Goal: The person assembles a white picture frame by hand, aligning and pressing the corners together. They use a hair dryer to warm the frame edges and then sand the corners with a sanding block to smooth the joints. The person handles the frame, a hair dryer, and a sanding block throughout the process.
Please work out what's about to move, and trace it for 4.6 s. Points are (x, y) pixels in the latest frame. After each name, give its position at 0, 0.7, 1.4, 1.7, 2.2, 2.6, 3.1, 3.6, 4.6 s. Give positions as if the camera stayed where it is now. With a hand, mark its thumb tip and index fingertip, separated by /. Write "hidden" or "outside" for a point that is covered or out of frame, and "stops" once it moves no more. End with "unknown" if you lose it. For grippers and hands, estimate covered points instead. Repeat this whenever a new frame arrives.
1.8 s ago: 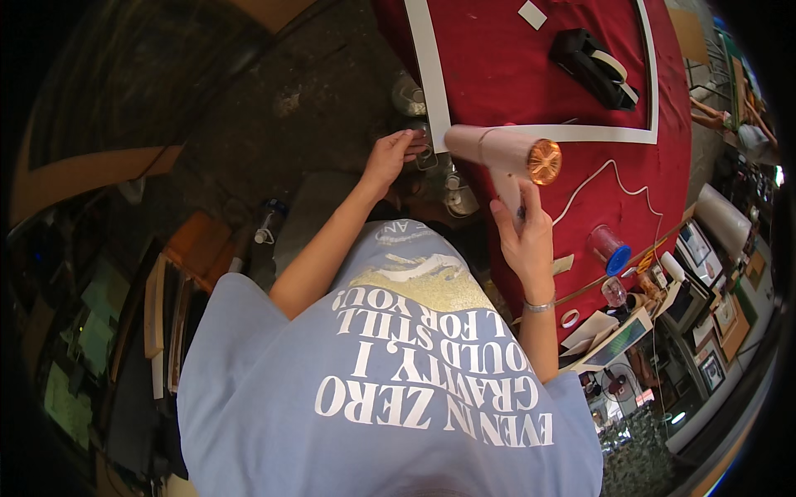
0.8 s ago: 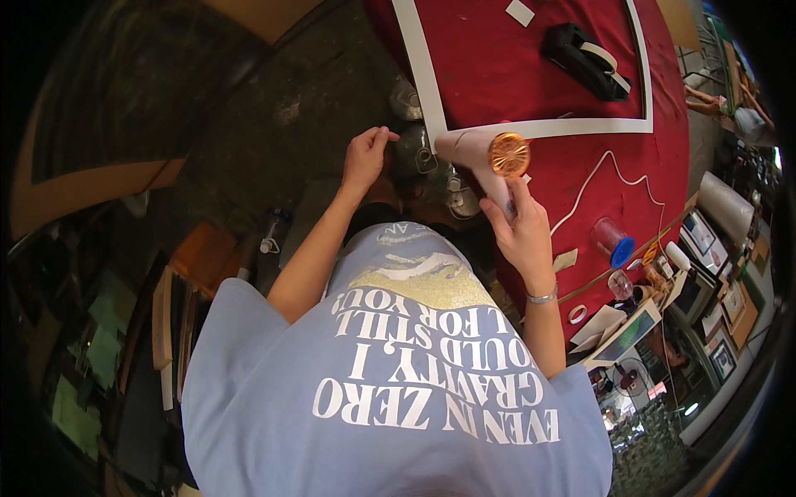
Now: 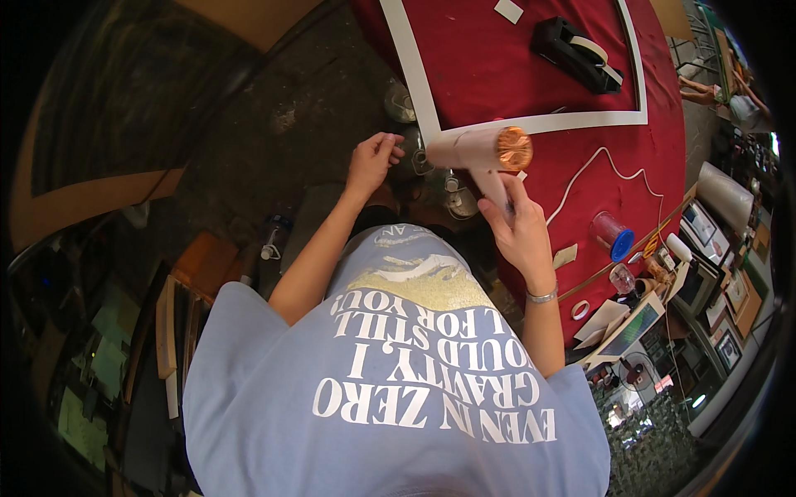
pink hair dryer: (480, 153) (482, 152) (478, 150) (483, 145) (473, 151) (495, 146) (494, 140) (474, 149) (568, 200)
worn sanding block: (565, 256) (565, 256) (565, 256) (565, 256) (565, 256) (565, 256) (565, 256) (565, 256) (547, 242)
left hand: (391, 136)/(402, 140) (397, 141)/(405, 140) (402, 138)/(410, 138) (402, 134)/(409, 134) (402, 134)/(410, 136) (405, 138)/(403, 120) (400, 144)/(404, 117) (368, 158)/(367, 137) (467, 186)/(468, 180)
right hand: (483, 199)/(495, 180) (481, 201)/(494, 179) (485, 196)/(498, 172) (486, 195)/(497, 172) (485, 194)/(496, 171) (491, 197)/(502, 176) (487, 190)/(500, 171) (474, 187)/(488, 174) (553, 249)/(563, 249)

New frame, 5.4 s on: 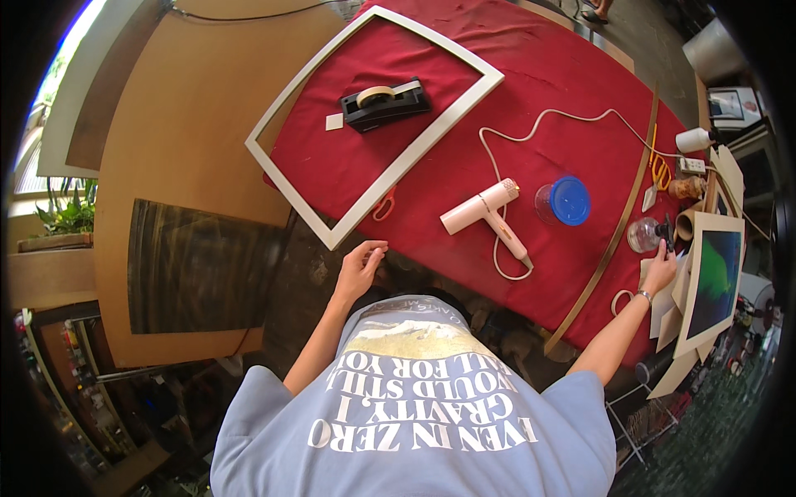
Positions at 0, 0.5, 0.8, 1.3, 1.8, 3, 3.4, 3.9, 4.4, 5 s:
worn sanding block: (648, 268) (602, 352) (507, 340) (393, 316) (348, 319) (347, 257) (347, 262) (353, 256) (347, 265) (349, 262)
clear spray bottle with black trigger: (647, 235) (590, 270) (319, 257) (276, 256) (296, 267) hidden hidden hidden hidden hidden
left hand: (380, 249)/(385, 244) (418, 248)/(440, 195) (318, 284)/(386, 237) (289, 263)/(308, 259) (310, 266)/(319, 261) (326, 146)/(330, 131) (322, 157)/(314, 140) (321, 228)/(326, 213) stops
right hand: (664, 239)/(665, 249) (625, 295)/(632, 290) (362, 274)/(370, 271) (435, 311)/(408, 285) (355, 317)/(355, 301) (338, 267)/(338, 241) stops

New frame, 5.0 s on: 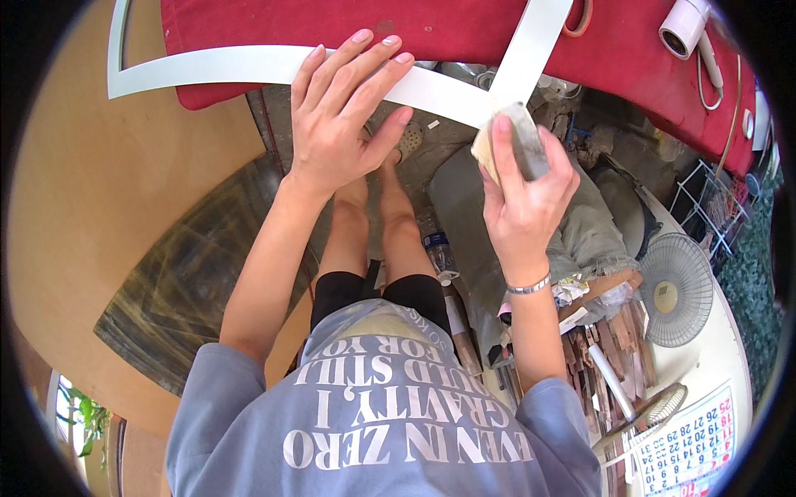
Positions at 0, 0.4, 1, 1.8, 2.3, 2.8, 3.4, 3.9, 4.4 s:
worn sanding block: (510, 144) (518, 168) (559, 198) (527, 207) (502, 201) (494, 201) (539, 199) (544, 184) (547, 166)
clear spray bottle with black trigger: hidden hidden hidden hidden hidden outside outside (403, 218) (417, 222)
left hand: (403, 102)/(408, 59) (440, 132)/(453, 75) (465, 209)/(504, 186) (497, 188)/(490, 180) (475, 194)/(466, 179) (410, 184)/(420, 161) unknown
right hand: (483, 162)/(492, 116) (495, 185)/(508, 144) (584, 202)/(554, 158) (565, 233)/(526, 186) (511, 226)/(492, 206) (514, 222)/(486, 181) (556, 204)/(539, 173) (545, 191)/(529, 177) (515, 184)/(530, 149)

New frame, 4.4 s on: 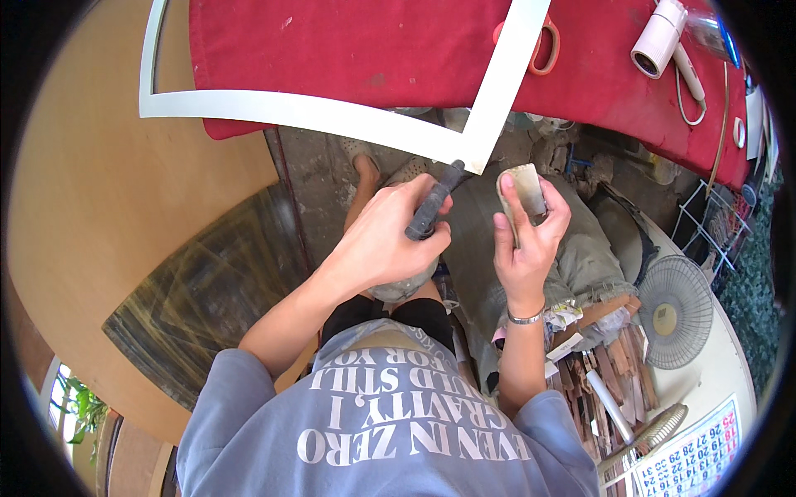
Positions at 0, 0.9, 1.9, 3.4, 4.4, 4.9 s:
worn sanding block: (522, 195) (485, 162) (490, 179) (487, 162) (554, 229) (500, 178)
clear spray bottle with black trigger: (412, 248) (342, 28) hidden hidden hidden hidden
left hand: (435, 228)/(436, 209) outside outside (365, 140)/(353, 107) (460, 216)/(493, 186) (405, 150)/(418, 134)
right hand: (495, 213)/(506, 180) (475, 197)/(468, 153) (471, 191)/(469, 152) (476, 194)/(470, 153) (541, 234)/(543, 218) (476, 197)/(481, 161)

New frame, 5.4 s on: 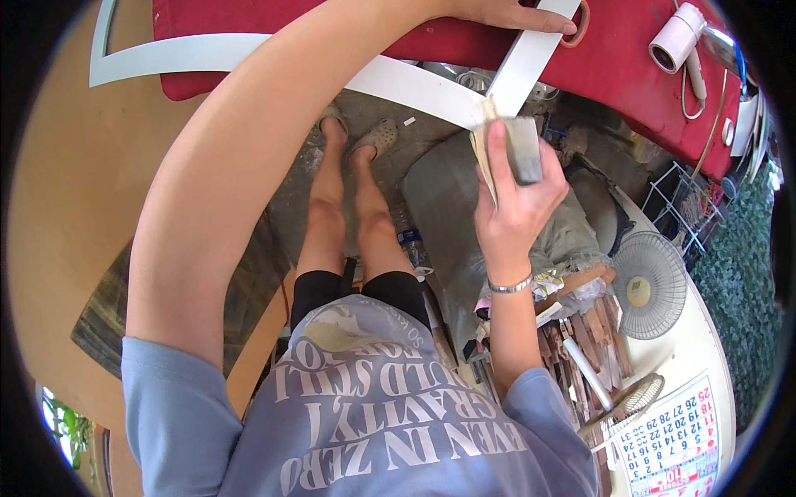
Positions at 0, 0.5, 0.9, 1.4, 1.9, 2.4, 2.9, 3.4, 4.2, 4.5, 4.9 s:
worn sanding block: (507, 152) (498, 124) (503, 143) (500, 126) (506, 156) (501, 125) (504, 149) (501, 141) (498, 137) (501, 143) (497, 123)
right hand: (490, 165)/(490, 115) (478, 155)/(480, 111) (483, 159)/(486, 117) stops

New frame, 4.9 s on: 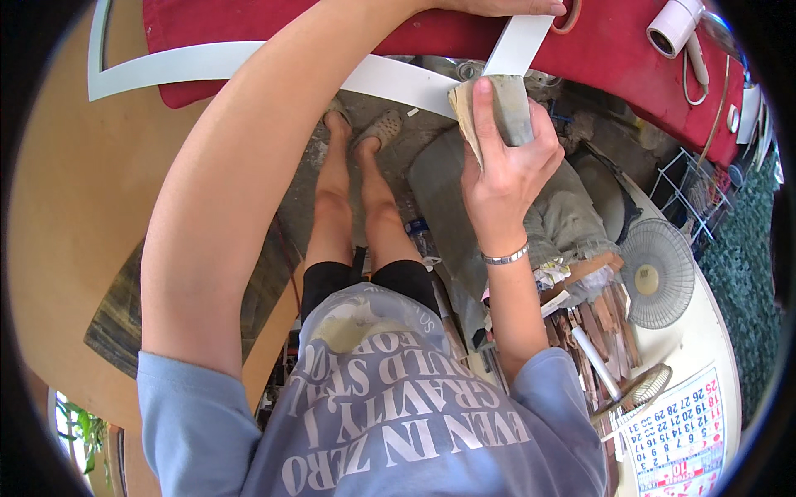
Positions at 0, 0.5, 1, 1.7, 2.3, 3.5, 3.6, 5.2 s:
worn sanding block: (493, 113) (498, 148) (486, 110) (492, 121) (497, 134) (517, 195) (515, 192) (510, 176)
clear spray bottle with black trigger: hidden hidden hidden hidden hidden outside outside (403, 218)
left hand: (558, 9)/outside (559, 9)/outside (559, 9)/outside (562, 10)/outside (562, 10)/outside (457, 212)/(502, 176) (461, 201)/(494, 157) (439, 226)/(437, 175)
right hand: (481, 149)/(479, 105) (480, 149)/(481, 104) (475, 148)/(473, 97) (474, 148)/(478, 102) (475, 152)/(480, 106) (534, 199)/(527, 180) (531, 196)/(527, 178) (518, 172)/(520, 158)

